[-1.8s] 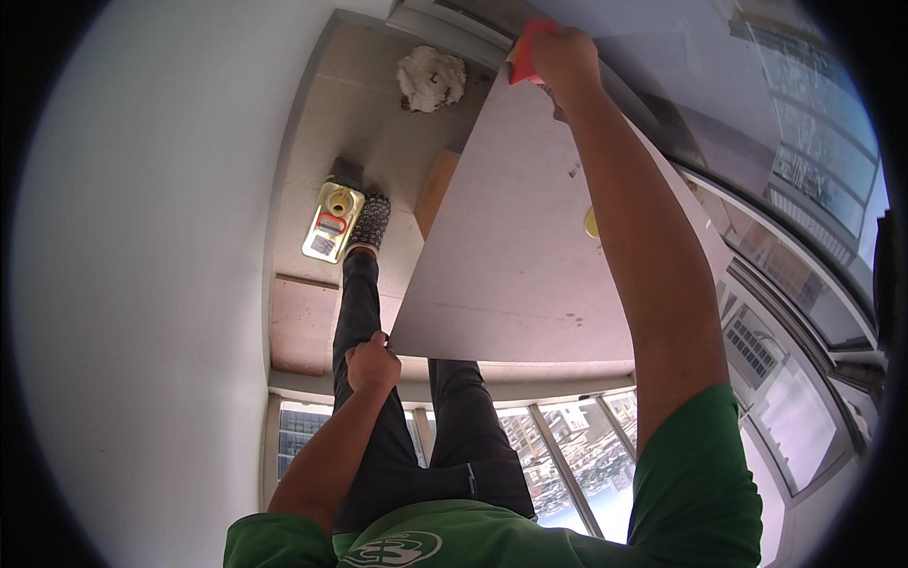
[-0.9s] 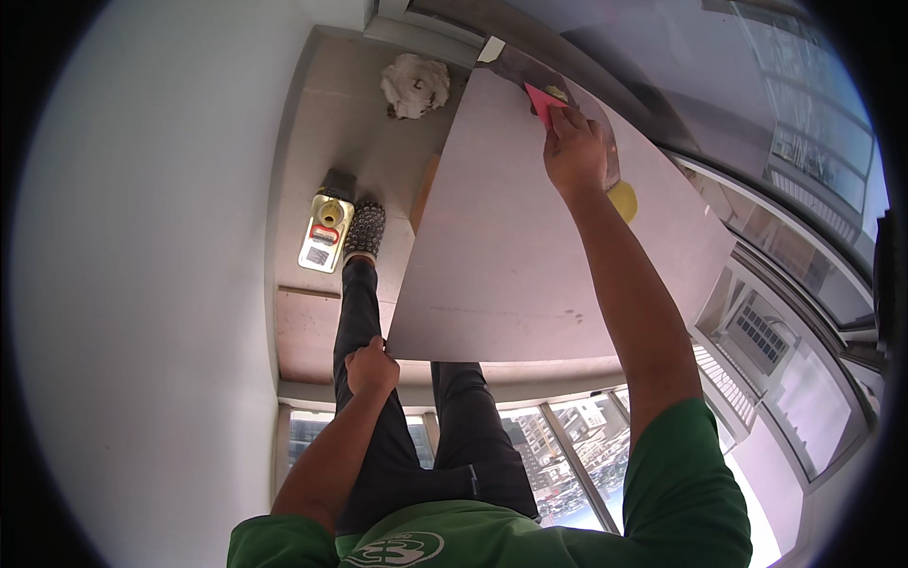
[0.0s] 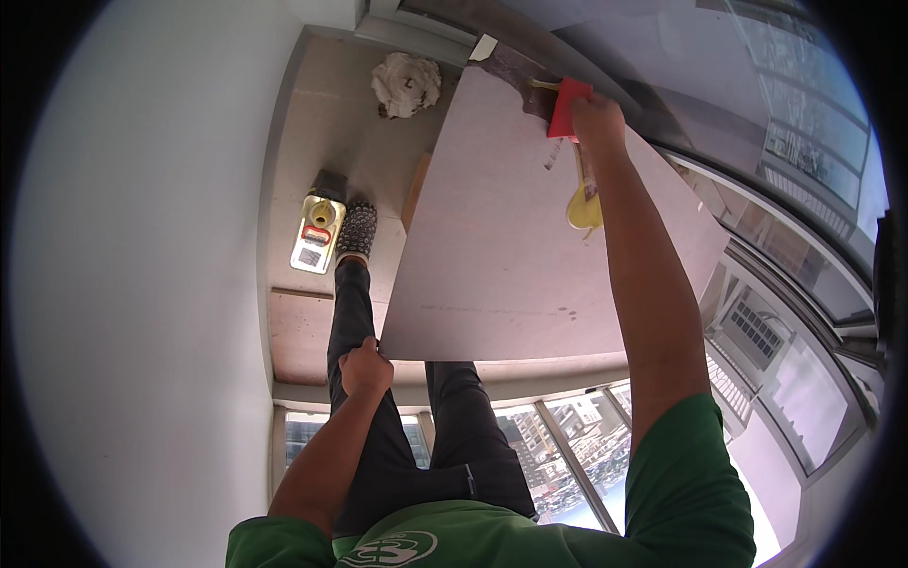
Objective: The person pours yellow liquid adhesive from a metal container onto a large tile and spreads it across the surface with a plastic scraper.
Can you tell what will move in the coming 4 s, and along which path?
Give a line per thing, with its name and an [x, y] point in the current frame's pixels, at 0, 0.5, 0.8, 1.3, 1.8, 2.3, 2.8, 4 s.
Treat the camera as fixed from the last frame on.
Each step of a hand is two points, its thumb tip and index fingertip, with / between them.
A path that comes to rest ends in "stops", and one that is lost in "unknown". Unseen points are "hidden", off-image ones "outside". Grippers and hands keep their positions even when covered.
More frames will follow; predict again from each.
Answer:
red plastic scraper: [567, 109] [511, 64] [525, 65] [473, 73] [557, 83] [587, 188] [614, 203] [599, 123]
right hand: [578, 100]/[571, 101] [521, 54]/[517, 61] [534, 77]/[535, 77] [478, 91]/[481, 91] [550, 107]/[551, 96] [599, 191]/[591, 194] [629, 202]/[620, 202] [611, 109]/[604, 106]

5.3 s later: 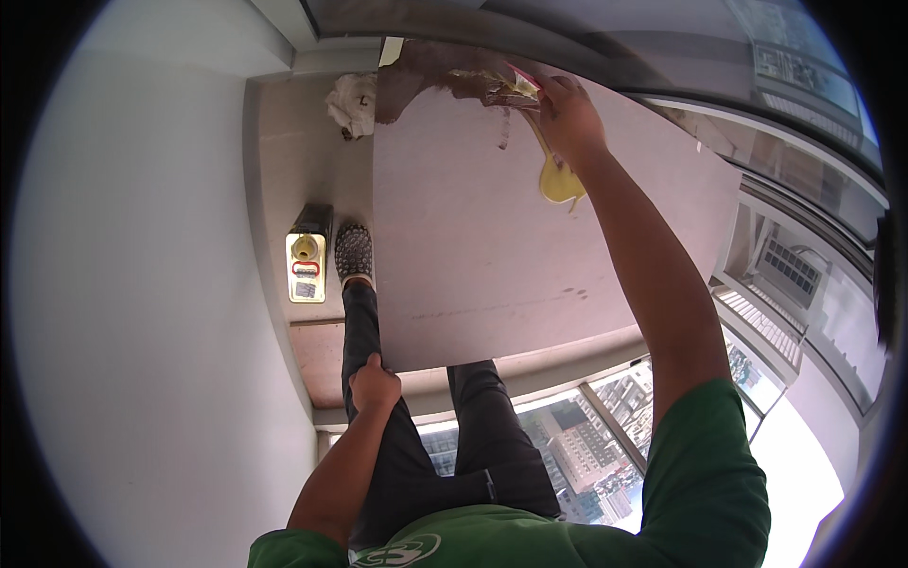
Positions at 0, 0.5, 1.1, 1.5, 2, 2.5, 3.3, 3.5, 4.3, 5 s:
red plastic scraper: [528, 81] [451, 82] [387, 178] [421, 252] [598, 178] [567, 146] [398, 230] [427, 199] [462, 207] [400, 175]
large thin pinkish-gray tile sheet: [519, 202] [513, 203] [507, 202] [511, 205] [526, 211] [526, 209] [521, 206] [518, 213] [511, 247] [503, 252]
right hand: [548, 94]/[538, 75] [466, 95]/[463, 93] [418, 199]/[406, 182] [437, 276]/[422, 254] [608, 182]/[599, 177] [575, 139]/[573, 137] [423, 245]/[417, 232] [452, 224]/[444, 203] [461, 207]/[466, 205] [399, 172]/[406, 160]

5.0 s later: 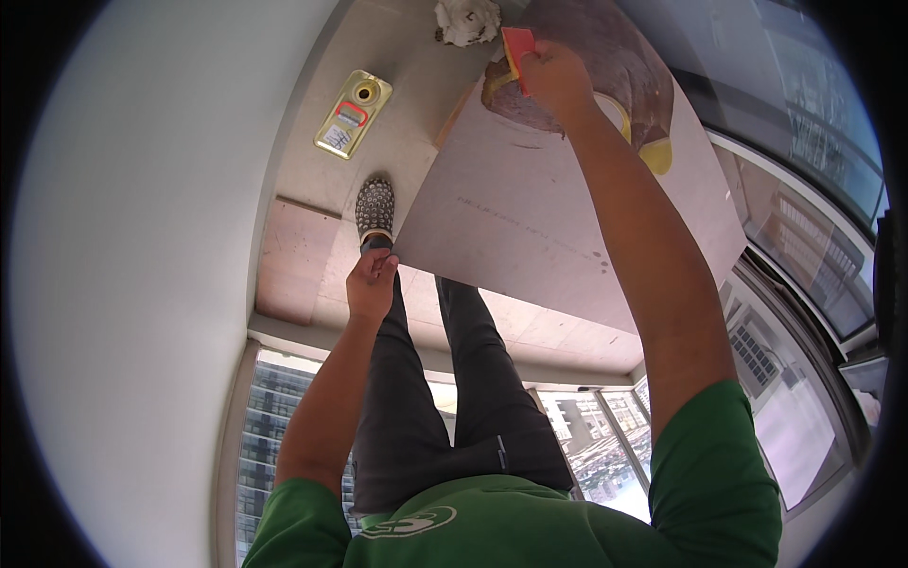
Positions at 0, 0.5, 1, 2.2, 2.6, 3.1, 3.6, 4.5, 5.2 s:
red plastic scraper: [519, 57] [506, 101] [476, 117] [477, 144] [425, 121] [425, 158] [519, 155] [467, 154] [450, 189]
left hand: [394, 257]/[387, 252] [392, 259]/[388, 264] [385, 258]/[387, 261] [399, 271]/[394, 268] [416, 297]/[409, 294] [411, 284]/[407, 282] [381, 256]/[383, 254] [380, 255]/[383, 253] [363, 288]/[366, 286]
right hand: [527, 50]/[528, 51] [526, 117]/[523, 108] [492, 142]/[489, 129] [513, 138]/[481, 125] [420, 104]/[405, 102] [412, 141]/[396, 131] [533, 160]/[524, 140] [479, 170]/[479, 162] [472, 202]/[467, 191]

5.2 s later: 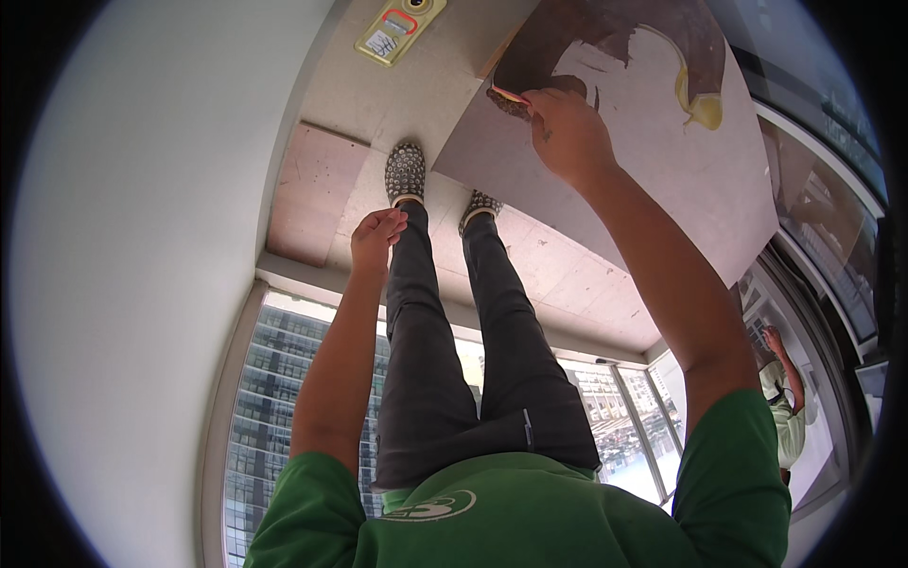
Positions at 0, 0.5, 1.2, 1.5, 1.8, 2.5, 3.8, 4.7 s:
red plastic scraper: [512, 97] [524, 115] [492, 100] [492, 101] [458, 156] [465, 161] [524, 133] [592, 43]
left hand: [394, 211]/[397, 211] [396, 217]/[400, 217] [389, 239]/[392, 238] [387, 243]/[390, 242] [390, 247]/[393, 246] [397, 257]/[400, 255] [421, 289]/[421, 288] [447, 313]/[438, 302]
right hand: [536, 112]/[530, 102] [535, 144]/[532, 119] [514, 113]/[506, 95] [513, 122]/[506, 101] [476, 184]/[467, 162] [467, 183]/[466, 159] [536, 168]/[535, 140] [602, 72]/[599, 47]

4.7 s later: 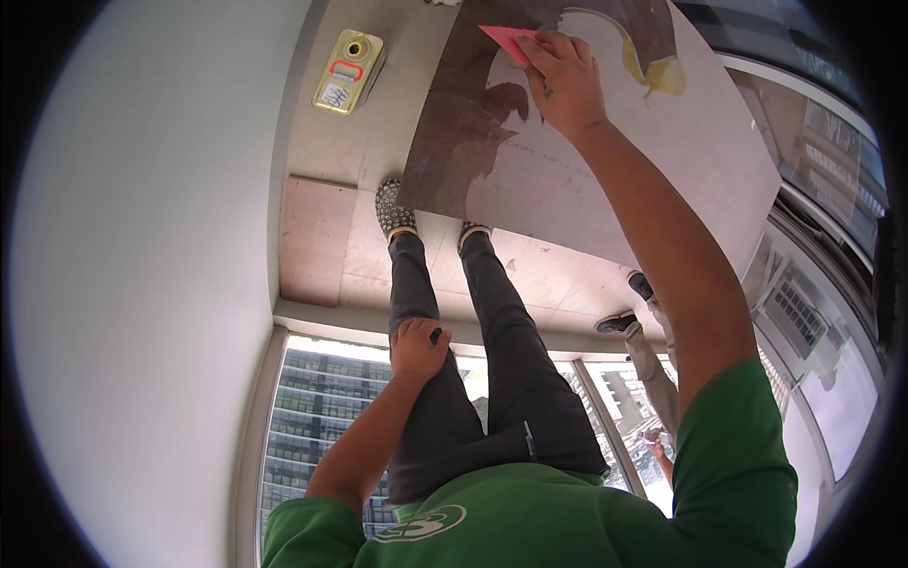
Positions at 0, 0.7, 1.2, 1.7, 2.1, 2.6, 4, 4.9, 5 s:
red plastic scraper: [511, 43] [494, 119] [595, 1] [483, 61] [512, 92] [461, 232] [566, 71] [529, 61] [515, 95]
right hand: [530, 68]/[518, 45] [523, 121]/[513, 109] [592, 2]/[595, 11] [511, 79]/[494, 63] [535, 113]/[525, 92] [476, 253]/[469, 228] [587, 71]/[580, 62] [550, 78]/[536, 60] [538, 116]/[522, 93]

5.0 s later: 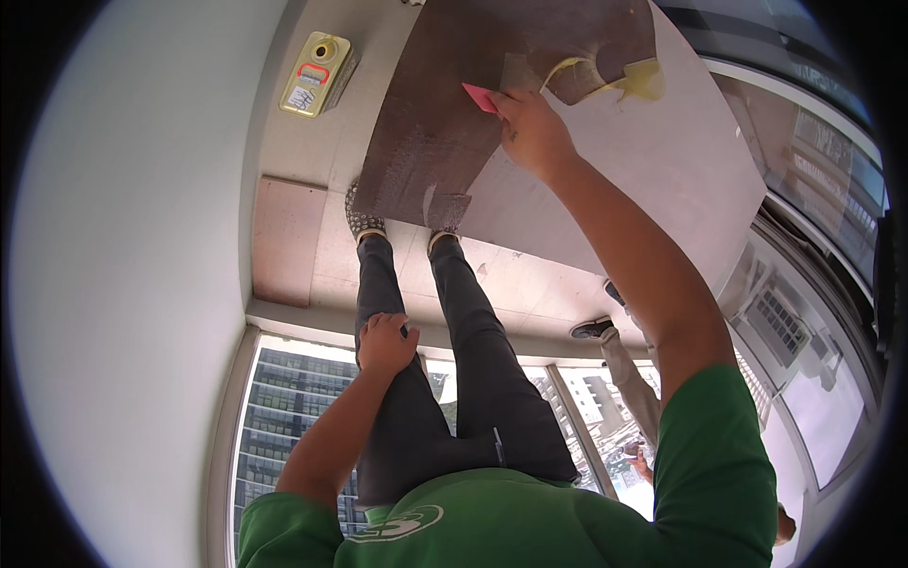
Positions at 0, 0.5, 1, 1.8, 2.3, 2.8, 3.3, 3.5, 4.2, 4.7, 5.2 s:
red plastic scraper: [482, 98] [423, 238] [485, 199] [468, 259] [565, 81] [539, 107] [480, 272] [518, 234] [633, 144] [664, 102] [639, 43]
left hand: [414, 332]/[404, 321] [418, 332]/[409, 321] [417, 331]/[407, 321] [410, 329]/[400, 318] [409, 331]/[399, 321] [409, 331]/[399, 320] [407, 329]/[398, 317] [406, 329]/[395, 318] [410, 327]/[399, 317] [426, 328]/[416, 312] [527, 322]/[519, 308]
right hand: [505, 121]/[490, 96] [433, 261]/[423, 231] [498, 225]/[482, 195] [489, 278]/[481, 253] [579, 102]/[578, 81] [560, 126]/[547, 106] [503, 286]/[490, 266] [540, 251]/[528, 228] [637, 161]/[636, 146] [668, 98]/[664, 101] [648, 44]/[646, 42]

